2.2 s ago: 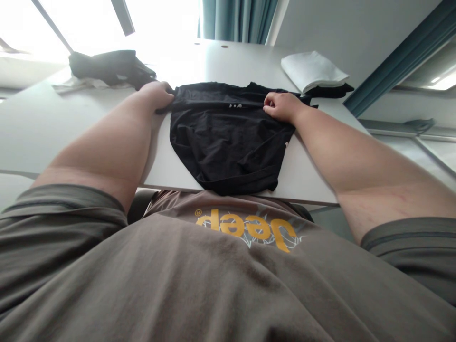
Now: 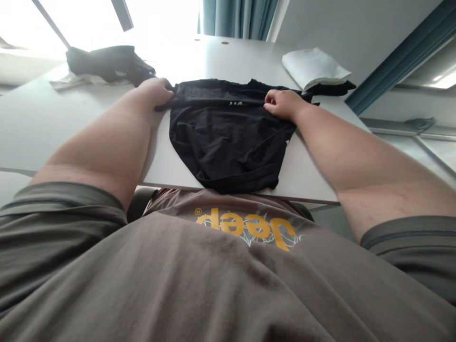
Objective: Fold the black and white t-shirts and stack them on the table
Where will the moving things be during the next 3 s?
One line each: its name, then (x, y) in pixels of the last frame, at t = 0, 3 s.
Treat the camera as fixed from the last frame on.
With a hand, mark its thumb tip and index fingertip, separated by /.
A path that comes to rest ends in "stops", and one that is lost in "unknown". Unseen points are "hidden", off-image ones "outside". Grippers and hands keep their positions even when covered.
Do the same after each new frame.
black t-shirt with white lettering: (229, 130) (216, 130)
left hand: (174, 98)/(170, 90) (199, 99)/(198, 92)

